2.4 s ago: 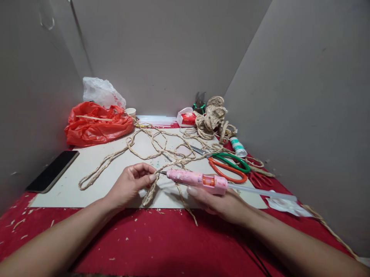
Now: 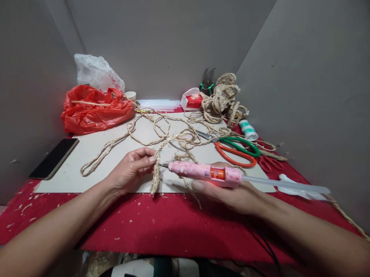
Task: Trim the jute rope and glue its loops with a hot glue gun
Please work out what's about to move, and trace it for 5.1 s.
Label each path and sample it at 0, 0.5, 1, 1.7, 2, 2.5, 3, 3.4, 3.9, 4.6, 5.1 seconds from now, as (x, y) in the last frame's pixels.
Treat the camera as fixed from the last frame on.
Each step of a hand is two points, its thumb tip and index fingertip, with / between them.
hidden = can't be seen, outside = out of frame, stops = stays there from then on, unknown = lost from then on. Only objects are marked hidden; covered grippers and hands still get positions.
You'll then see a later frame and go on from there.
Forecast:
pink hot glue gun: (213, 174) (219, 169) (225, 164) (228, 166) stops
jute rope with a looped end: (156, 176) (149, 171) (151, 175) (139, 164) (141, 165) (143, 165) (145, 165) (146, 165) (149, 165) (152, 161) (153, 155)
left hand: (160, 159)/(157, 157) (152, 154)/(149, 151) (157, 163)/(152, 160) (147, 154)/(142, 151) (145, 152)/(141, 149) (143, 149)/(139, 147) (144, 151)/(140, 147) (143, 151)/(139, 145) (145, 155)/(145, 151) (142, 150)/(140, 149) (152, 157)/(145, 157)

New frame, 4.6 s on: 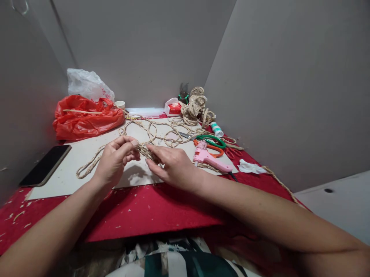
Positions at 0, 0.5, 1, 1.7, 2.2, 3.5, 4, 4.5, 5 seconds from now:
pink hot glue gun: (205, 156) (205, 156) (205, 156) (205, 156) (205, 156) (205, 156) (205, 156) (206, 155) (257, 125)
jute rope with a looped end: (147, 153) (147, 148) (149, 153) (149, 150) (148, 148) (144, 146) (143, 147) (145, 149) (144, 150)
left hand: (139, 143)/(136, 143) (147, 148)/(141, 150) (147, 149)/(143, 152) (148, 147)/(142, 147) (151, 155)/(152, 148) (147, 150)/(148, 146) (146, 149)/(142, 148) (147, 151)/(140, 148) (147, 152)/(141, 149)
right hand: (148, 161)/(144, 149) (149, 157)/(145, 146) (155, 154)/(147, 152) (151, 159)/(148, 153) (153, 159)/(149, 151) (153, 155)/(148, 149) (203, 142)/(198, 137) (209, 159)/(205, 145) (252, 130)/(235, 119)

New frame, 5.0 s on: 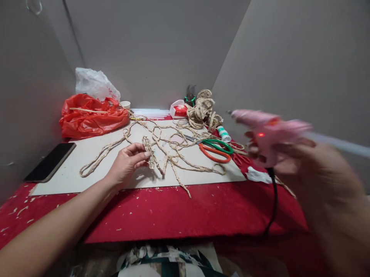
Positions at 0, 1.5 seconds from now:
pink hot glue gun: (271, 132) (169, 151)
jute rope with a looped end: (149, 152) (138, 155)
left hand: (151, 154)/(145, 151) (138, 153)/(135, 154)
right hand: (265, 137)/(246, 125) (157, 163)/(150, 155)

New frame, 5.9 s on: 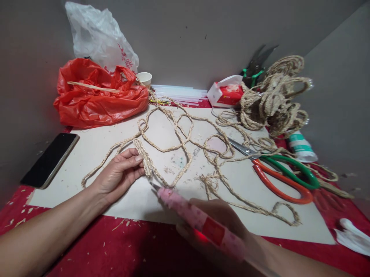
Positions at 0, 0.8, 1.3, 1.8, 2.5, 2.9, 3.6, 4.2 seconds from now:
jute rope with a looped end: (145, 161) (153, 173) (197, 188) (192, 182) (191, 182) (190, 185) (187, 177) (190, 182)
left hand: (144, 160)/(141, 155) (153, 176)/(146, 168) (198, 196)/(183, 180) (198, 193)/(182, 180) (200, 192)/(182, 182) (198, 194)/(181, 185) (199, 189)/(181, 173) (190, 190)/(187, 177)

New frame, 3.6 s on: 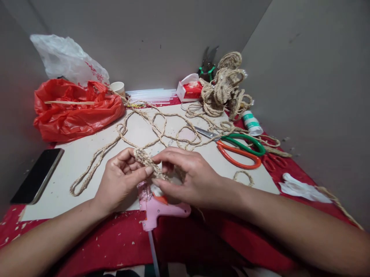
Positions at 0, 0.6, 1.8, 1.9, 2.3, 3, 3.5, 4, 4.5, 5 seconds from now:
jute rope with a looped end: (149, 165) (153, 168) (153, 172) (144, 164) (136, 154) (136, 158) (134, 156) (137, 159) (137, 161) (146, 154)
left hand: (158, 172)/(146, 163) (153, 174)/(150, 165) (156, 176)/(149, 169) (149, 166)/(144, 163) (137, 156)/(133, 153) (147, 164)/(144, 156) (145, 161)/(139, 155) (150, 165)/(146, 155) (151, 165)/(145, 160) (141, 155)/(138, 135)
right hand: (156, 176)/(151, 167) (157, 173)/(155, 169) (156, 181)/(156, 174) (156, 182)/(153, 164) (161, 166)/(155, 164) (162, 165)/(159, 166) (156, 173)/(155, 165) (157, 169)/(156, 163) (157, 171)/(155, 163) (164, 157)/(159, 151)

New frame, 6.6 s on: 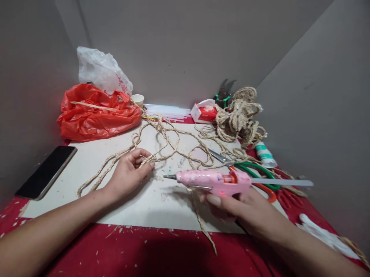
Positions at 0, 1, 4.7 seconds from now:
pink hot glue gun: (221, 182) hidden (205, 194)
jute rope with a looped end: (146, 162) (153, 173) (149, 180)
left hand: (156, 164)/(152, 160) (161, 175)/(160, 174) (158, 162)/(153, 170)

